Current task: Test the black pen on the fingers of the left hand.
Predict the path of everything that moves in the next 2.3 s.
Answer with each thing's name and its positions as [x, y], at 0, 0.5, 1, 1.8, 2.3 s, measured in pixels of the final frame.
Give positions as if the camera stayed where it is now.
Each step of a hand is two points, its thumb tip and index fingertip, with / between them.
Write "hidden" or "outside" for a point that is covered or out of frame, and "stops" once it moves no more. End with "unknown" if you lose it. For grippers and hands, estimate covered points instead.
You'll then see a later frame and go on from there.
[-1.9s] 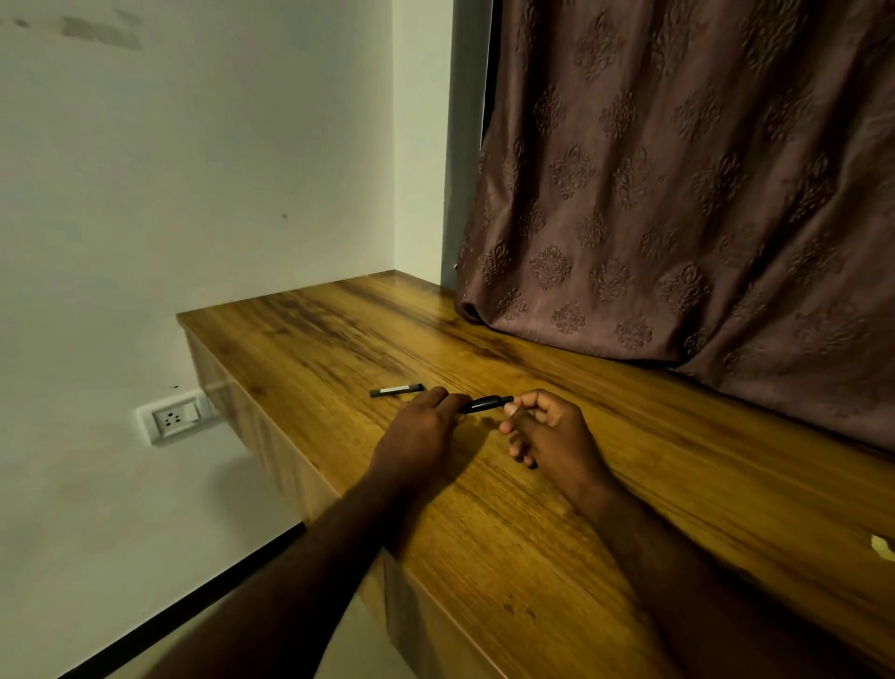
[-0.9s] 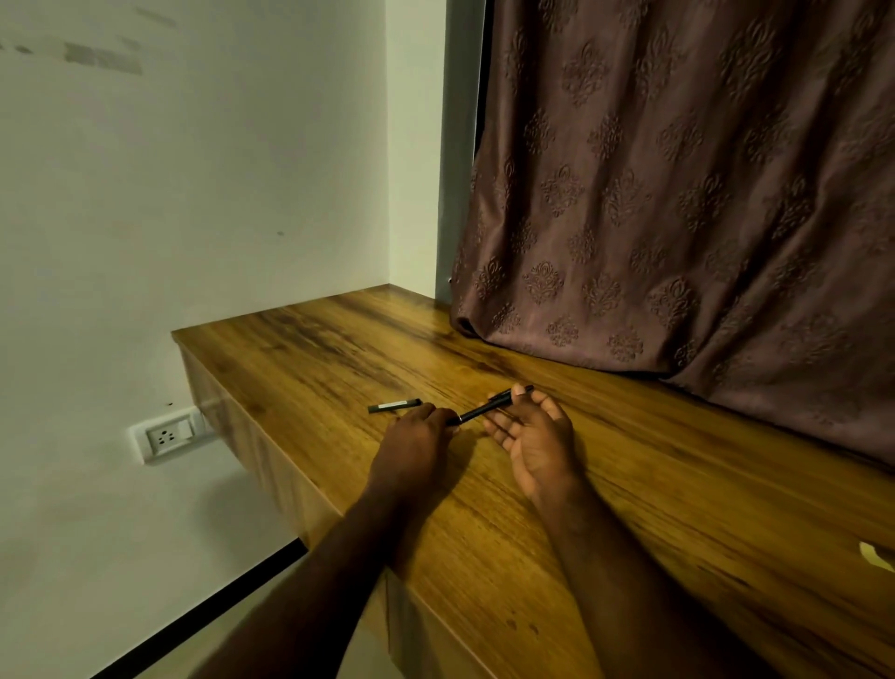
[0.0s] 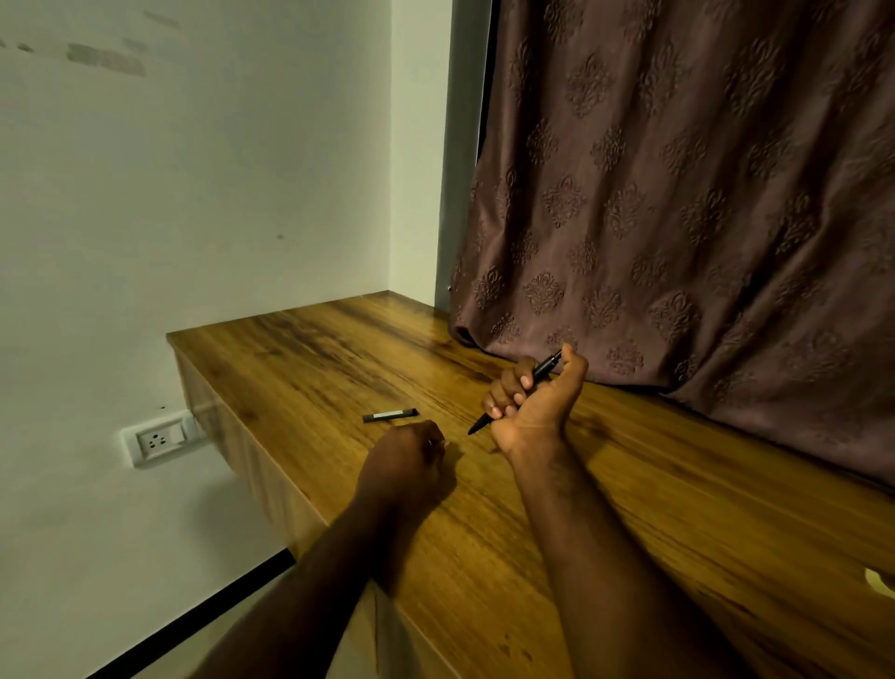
left hand: [454, 442]/[441, 454] [440, 447]/[456, 429] [447, 464]/[466, 432] stops

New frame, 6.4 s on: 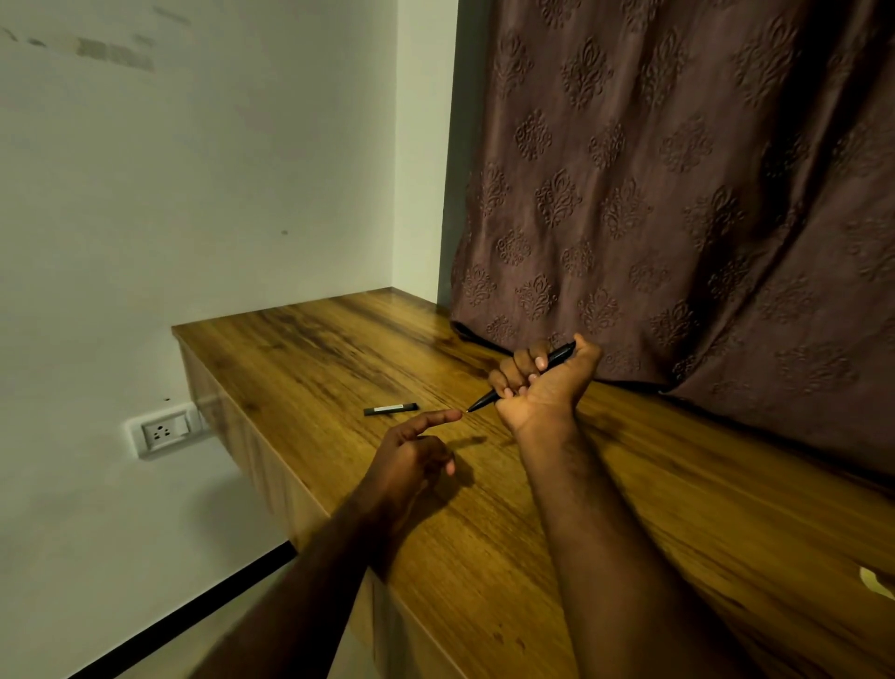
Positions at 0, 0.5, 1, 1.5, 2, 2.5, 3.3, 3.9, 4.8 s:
black pen: hidden hidden [518, 365] [515, 364] [516, 363] [515, 362] [510, 338] [518, 327] [524, 334]
left hand: [443, 454]/[463, 416] [444, 453]/[464, 415] [443, 454]/[465, 415] [444, 451]/[465, 414] [445, 454]/[466, 420] [446, 454]/[469, 421] [444, 454]/[463, 416] [443, 452]/[458, 411] [450, 455]/[452, 401]

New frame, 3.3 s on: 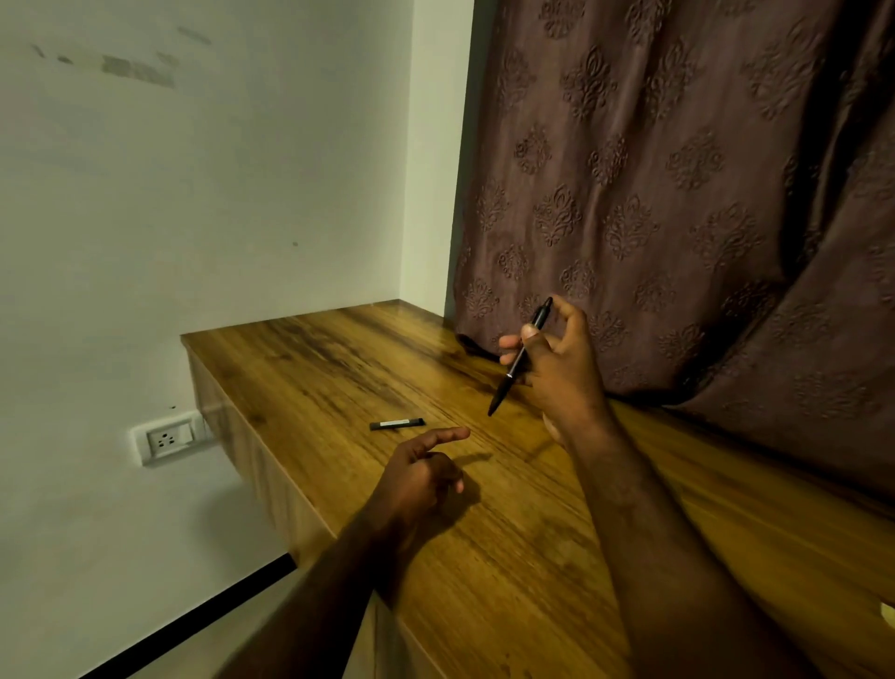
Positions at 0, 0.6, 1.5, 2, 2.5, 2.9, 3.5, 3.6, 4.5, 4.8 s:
black pen: [520, 357] [528, 346] [534, 353] [551, 326] [580, 321] [579, 319] [590, 310] [584, 314] [575, 331] [581, 324]
left hand: [450, 473]/[470, 434] [450, 470]/[465, 429] [457, 474]/[459, 419] [523, 435]/[479, 357] [576, 416]/[491, 337] [550, 417]/[480, 347] [545, 425]/[487, 354] [544, 429]/[487, 356] [523, 469]/[499, 394] [518, 468]/[497, 394]
right hand: [528, 323]/[542, 297] [540, 310]/[566, 281] [546, 319]/[565, 290] [562, 296]/[601, 276] [578, 298]/[650, 248] [587, 290]/[652, 245] [600, 280]/[669, 224] [593, 283]/[659, 216] [587, 285]/[634, 217] [602, 284]/[652, 224]

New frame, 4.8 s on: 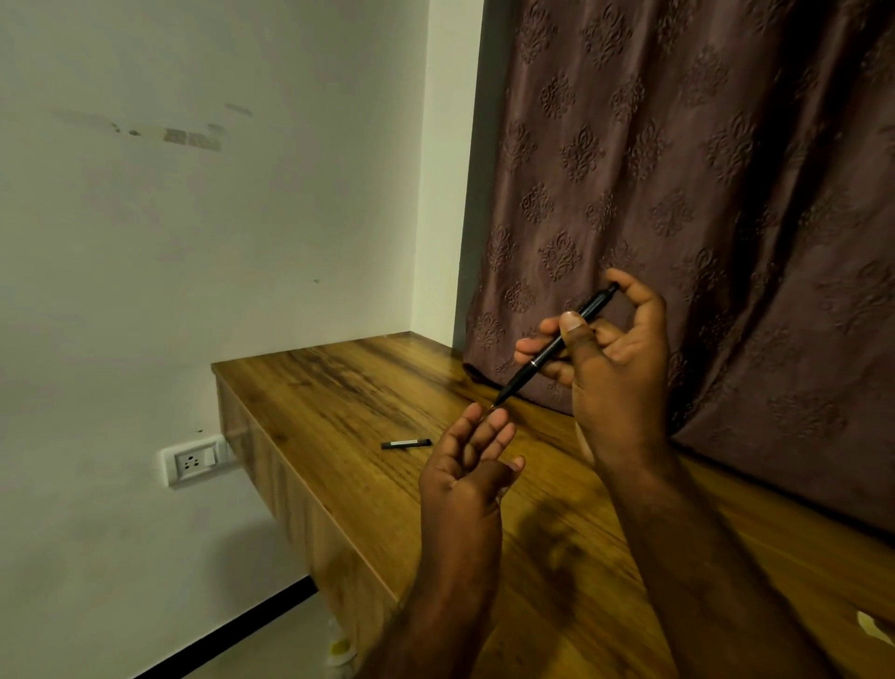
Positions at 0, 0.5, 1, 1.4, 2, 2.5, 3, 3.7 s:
black pen: [555, 346] [557, 345] [564, 346] [567, 343] [568, 345] [560, 347] [550, 353] [434, 434]
left hand: [506, 469]/[488, 405] [539, 464]/[472, 376] [551, 465]/[468, 371] [549, 471]/[467, 375] [555, 477]/[477, 379] [561, 479]/[480, 378] [536, 457]/[483, 382] [387, 426]/[391, 439]
right hand: [571, 313]/[607, 266] [579, 318]/[621, 287] [587, 319]/[632, 287] [590, 318]/[634, 288] [591, 319]/[636, 288] [583, 319]/[625, 288] [567, 327]/[615, 290] [471, 439]/[478, 436]

